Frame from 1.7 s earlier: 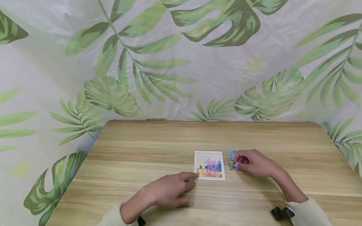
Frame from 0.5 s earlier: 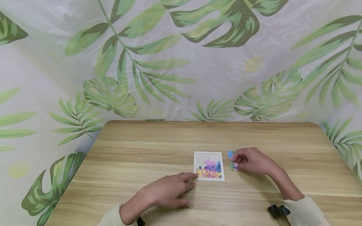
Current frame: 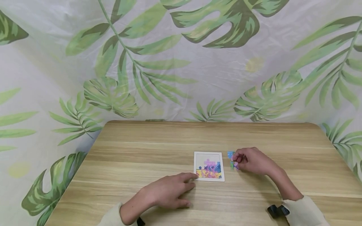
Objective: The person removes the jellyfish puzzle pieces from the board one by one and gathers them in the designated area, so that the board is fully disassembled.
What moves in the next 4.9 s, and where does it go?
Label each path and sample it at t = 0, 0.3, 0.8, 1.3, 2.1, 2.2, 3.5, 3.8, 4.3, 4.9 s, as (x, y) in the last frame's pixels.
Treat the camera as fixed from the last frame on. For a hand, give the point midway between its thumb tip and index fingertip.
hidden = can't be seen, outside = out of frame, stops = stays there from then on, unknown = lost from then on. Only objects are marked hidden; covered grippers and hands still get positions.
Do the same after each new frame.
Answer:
left hand: (186, 194) (186, 194) (192, 182) (195, 181) (193, 186) stops
right hand: (228, 163) (226, 163) (213, 162) (202, 160) (201, 163) (201, 163) (201, 163) (202, 161) (202, 161) (210, 161)

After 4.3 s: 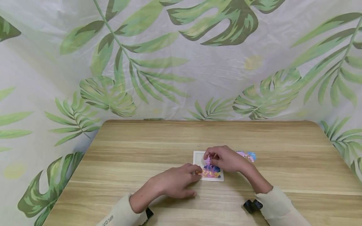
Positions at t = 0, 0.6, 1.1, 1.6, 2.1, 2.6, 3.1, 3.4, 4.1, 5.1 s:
pink and purple puzzle piece: (208, 163) (214, 164) (234, 166) (243, 166) (247, 166) (245, 164) stops
left hand: (192, 185) (192, 186) (191, 187) (191, 187) (192, 187) (192, 187) (192, 187) (192, 187) (192, 187) (199, 189)
right hand: (201, 160) (208, 160) (225, 161) (235, 162) (239, 161) (236, 160) (235, 160) (235, 160) (232, 160) (208, 162)

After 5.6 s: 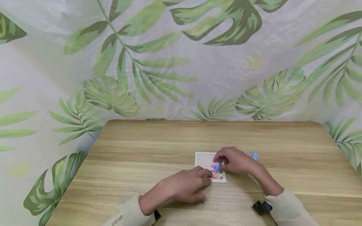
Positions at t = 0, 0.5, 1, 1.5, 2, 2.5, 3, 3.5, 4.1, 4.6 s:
pink and blue puzzle piece: (218, 168) (218, 167) (218, 167) (222, 165) (232, 164) (242, 164) (256, 167) stops
right hand: (210, 165) (211, 164) (211, 162) (215, 160) (224, 159) (235, 159) (247, 162) (251, 164) stops

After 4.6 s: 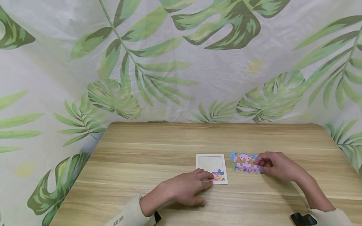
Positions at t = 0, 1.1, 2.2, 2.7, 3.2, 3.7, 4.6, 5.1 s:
left hand: (203, 192) (203, 192) (186, 190) (188, 194) stops
right hand: (250, 167) (238, 165) (208, 168) (198, 171) (196, 172) (197, 172) (197, 171) (200, 169)

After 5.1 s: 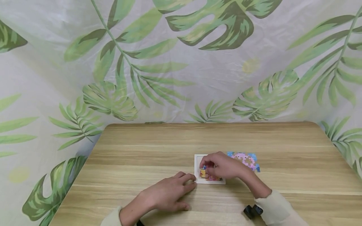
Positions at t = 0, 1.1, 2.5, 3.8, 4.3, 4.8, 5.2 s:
yellow corner puzzle piece with blue tab: (204, 173) (233, 173) (236, 177) (236, 177) (237, 178) hidden hidden
right hand: (198, 169) (225, 169) (227, 172) (228, 172) (221, 170) (207, 171) (201, 172)

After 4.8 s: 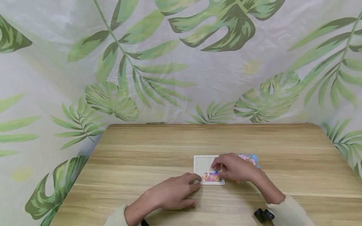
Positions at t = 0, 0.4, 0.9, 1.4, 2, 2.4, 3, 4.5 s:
orange and pink puzzle piece: (208, 178) (208, 178) (208, 178) (208, 177) (207, 177) (208, 177) (209, 176) (245, 179)
right hand: (208, 171) (202, 173) (203, 174) (203, 175) (202, 175) (201, 174) (203, 172) (237, 173)

